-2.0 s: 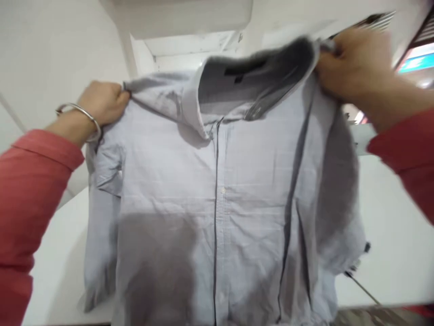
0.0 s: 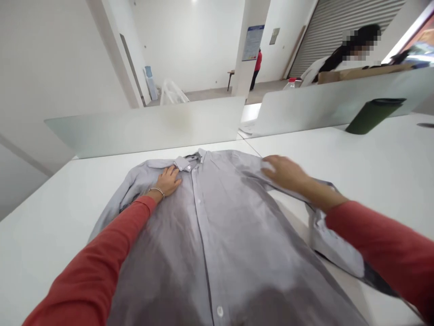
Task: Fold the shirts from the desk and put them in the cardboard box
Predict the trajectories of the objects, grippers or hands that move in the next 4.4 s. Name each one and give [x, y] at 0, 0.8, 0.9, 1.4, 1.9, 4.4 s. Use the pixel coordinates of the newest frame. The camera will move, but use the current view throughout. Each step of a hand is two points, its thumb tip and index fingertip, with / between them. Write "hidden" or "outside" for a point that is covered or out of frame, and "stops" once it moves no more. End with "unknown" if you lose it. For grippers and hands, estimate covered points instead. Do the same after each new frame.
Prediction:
light grey button-up shirt: [203, 235] [203, 223] [201, 219] [204, 217] [202, 215] [202, 225]
left hand: [180, 179]/[179, 170] [181, 156]/[177, 161] [178, 150]/[174, 156] [181, 152]/[181, 149] [196, 149]/[194, 151] [125, 189]/[123, 183]
right hand: [262, 168]/[258, 160] [209, 168]/[212, 161] [209, 167]/[212, 161] [210, 167]/[213, 161] [210, 167]/[213, 161] [341, 237]/[340, 242]

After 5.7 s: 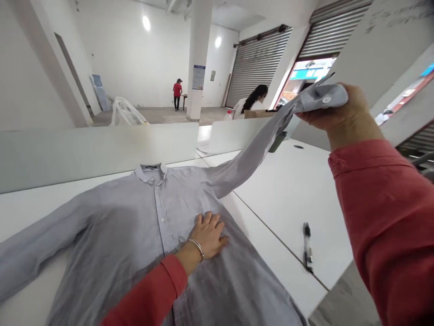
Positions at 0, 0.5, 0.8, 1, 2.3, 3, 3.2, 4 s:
light grey button-up shirt: [166, 249] [166, 258] [166, 254] [167, 253] [170, 263] [169, 259] [168, 264] [166, 246]
right hand: [325, 89]/[306, 95] [160, 106]/[153, 124] [98, 204]/[108, 202] [129, 171]/[136, 172] [217, 202]/[214, 197] [220, 201]/[216, 199] [220, 203]/[217, 200] [202, 174]/[196, 174]

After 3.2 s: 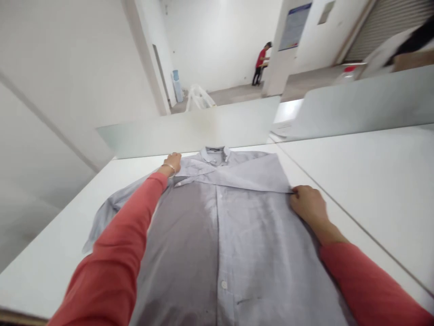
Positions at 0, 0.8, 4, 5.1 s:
light grey button-up shirt: [222, 231] [221, 218] [207, 194] [229, 223]
left hand: [179, 165]/[182, 159] [191, 180]/[195, 178] unknown
right hand: [295, 195]/[291, 192] [273, 159]/[265, 158] [425, 162]/[417, 163] unknown

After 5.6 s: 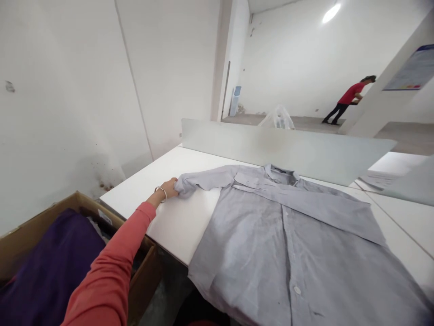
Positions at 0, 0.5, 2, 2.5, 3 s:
light grey button-up shirt: [288, 237] [289, 237] [284, 238] [278, 242] [278, 243]
left hand: [178, 195]/[178, 181] [181, 164]/[179, 160] [217, 168]/[215, 167] [230, 180]/[233, 179] [244, 181]/[243, 175]

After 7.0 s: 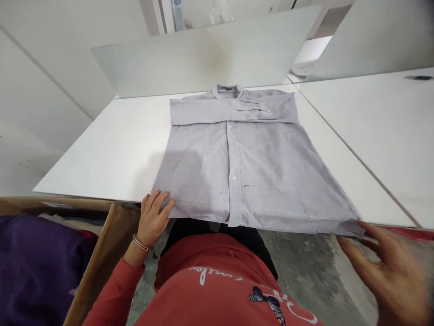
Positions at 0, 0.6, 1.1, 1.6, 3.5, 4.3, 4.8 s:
light grey button-up shirt: [232, 154] [232, 154] [232, 154] [234, 153] [260, 91] [236, 127] [236, 127]
left hand: [166, 209]/[175, 201] [174, 213]/[185, 204] [179, 223]/[186, 209] [142, 204]/[149, 206] [99, 44]/[124, 51] [205, 110]/[205, 104] [213, 131]/[215, 122]
right hand: [343, 239]/[354, 223] [247, 215]/[240, 200] [224, 216]/[216, 202] [377, 224]/[361, 225] unknown

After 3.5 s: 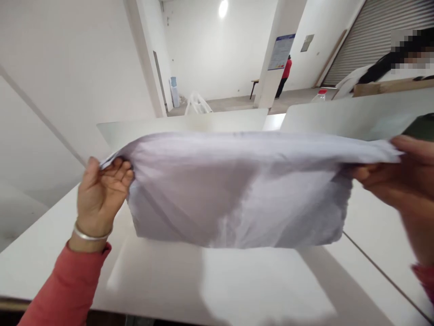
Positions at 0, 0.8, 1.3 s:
light grey button-up shirt: [234, 190] [222, 200] [222, 200]
left hand: [93, 159]/[114, 162] [192, 181]/[192, 173] [201, 200]/[202, 189]

